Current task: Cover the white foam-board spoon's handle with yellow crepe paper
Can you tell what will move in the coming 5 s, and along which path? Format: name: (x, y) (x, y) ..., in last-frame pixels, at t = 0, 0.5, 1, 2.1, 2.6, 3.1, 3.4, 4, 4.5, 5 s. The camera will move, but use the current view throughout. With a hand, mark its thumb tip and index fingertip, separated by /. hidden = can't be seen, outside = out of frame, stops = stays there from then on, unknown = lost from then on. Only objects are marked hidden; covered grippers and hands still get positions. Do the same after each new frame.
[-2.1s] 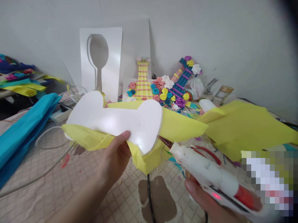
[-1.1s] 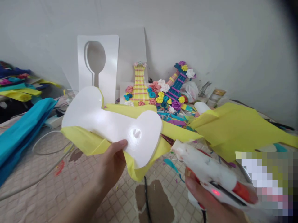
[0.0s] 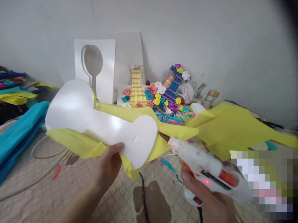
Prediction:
white foam-board spoon with yellow crepe paper attached: (105, 126) (85, 125) (67, 123) (78, 125) (93, 132) (93, 133) (96, 134) (102, 128) (109, 130) (113, 130)
white hot glue gun: (204, 164) (204, 158) (138, 144) (145, 167) stops
left hand: (122, 142)/(113, 127) (111, 127)/(104, 120) (91, 124)/(84, 118) (100, 127)/(93, 120) (121, 135)/(117, 126) (124, 136)/(120, 125) (128, 139)/(125, 131) (131, 140)/(129, 129) (133, 142)/(132, 131) (136, 145)/(135, 133)
right hand: (181, 173)/(182, 169) (182, 154)/(176, 152) (140, 147)/(140, 145) (151, 148)/(158, 160) (138, 161)/(140, 160) (148, 156)/(142, 159) (152, 152)/(144, 156) (137, 149)/(137, 153) (151, 154)/(152, 154) (146, 148)/(145, 156)

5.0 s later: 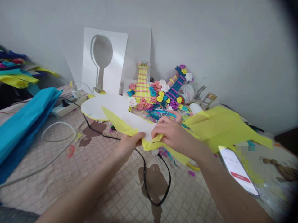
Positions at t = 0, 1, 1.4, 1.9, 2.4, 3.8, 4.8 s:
white foam-board spoon with yellow crepe paper attached: (127, 118) (132, 120) (132, 121) (136, 113) (152, 76) (155, 96) (144, 101)
thin wooden stick: (216, 180) (216, 180) (216, 180) hidden hidden (253, 164) (203, 127)
left hand: (145, 133)/(143, 124) (147, 136)/(148, 130) (141, 129)/(141, 125) (136, 114)/(137, 108) (134, 91)/(141, 88) (150, 98)/(152, 94) (163, 105)/(162, 99)
right hand: (155, 135)/(154, 140) (158, 141)/(155, 138) (192, 125)/(192, 117) (171, 141)/(166, 139) (186, 130)/(187, 128) (255, 173)/(248, 170) (211, 125)/(206, 136)

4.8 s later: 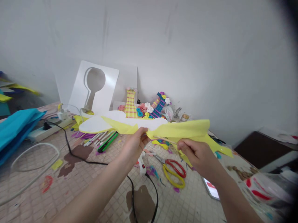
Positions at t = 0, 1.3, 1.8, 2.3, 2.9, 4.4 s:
white foam-board spoon with yellow crepe paper attached: (133, 125) (138, 121) (140, 120) (146, 117) (144, 116) (119, 132)
thin wooden stick: (176, 144) (172, 134) (169, 134) (170, 130) (236, 157) (172, 148)
left hand: (148, 129)/(146, 124) (153, 134)/(152, 128) (154, 133)/(157, 129) (167, 152)/(167, 137) (156, 140)/(155, 132) (146, 174)/(144, 157)
right hand: (179, 143)/(179, 152) (162, 149)/(184, 150) (162, 143)/(176, 151) (165, 139)/(173, 146) (188, 149)/(193, 138) (159, 156)/(156, 152)

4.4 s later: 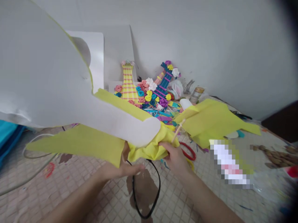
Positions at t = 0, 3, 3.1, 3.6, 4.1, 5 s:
white foam-board spoon with yellow crepe paper attached: (105, 118) (108, 119) (113, 122) (113, 118) (117, 117) (122, 121)
thin wooden stick: (177, 132) hidden hidden (161, 129) (174, 134) (168, 160)
left hand: (141, 165)/(141, 144) (118, 128)/(119, 111) (118, 130)/(119, 112) (104, 125)/(114, 117) (105, 124)/(108, 108) (105, 126)/(113, 110)
right hand: (159, 143)/(157, 137) (170, 137)/(163, 140) (171, 132)/(170, 145) (178, 139)/(176, 143) (179, 124)/(186, 146) (174, 150)/(177, 165)

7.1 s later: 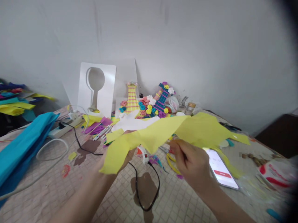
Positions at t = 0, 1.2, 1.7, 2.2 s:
thin wooden stick: (167, 151) hidden hidden (167, 130)
right hand: (173, 144)/(171, 150) (166, 148)/(174, 165) unknown

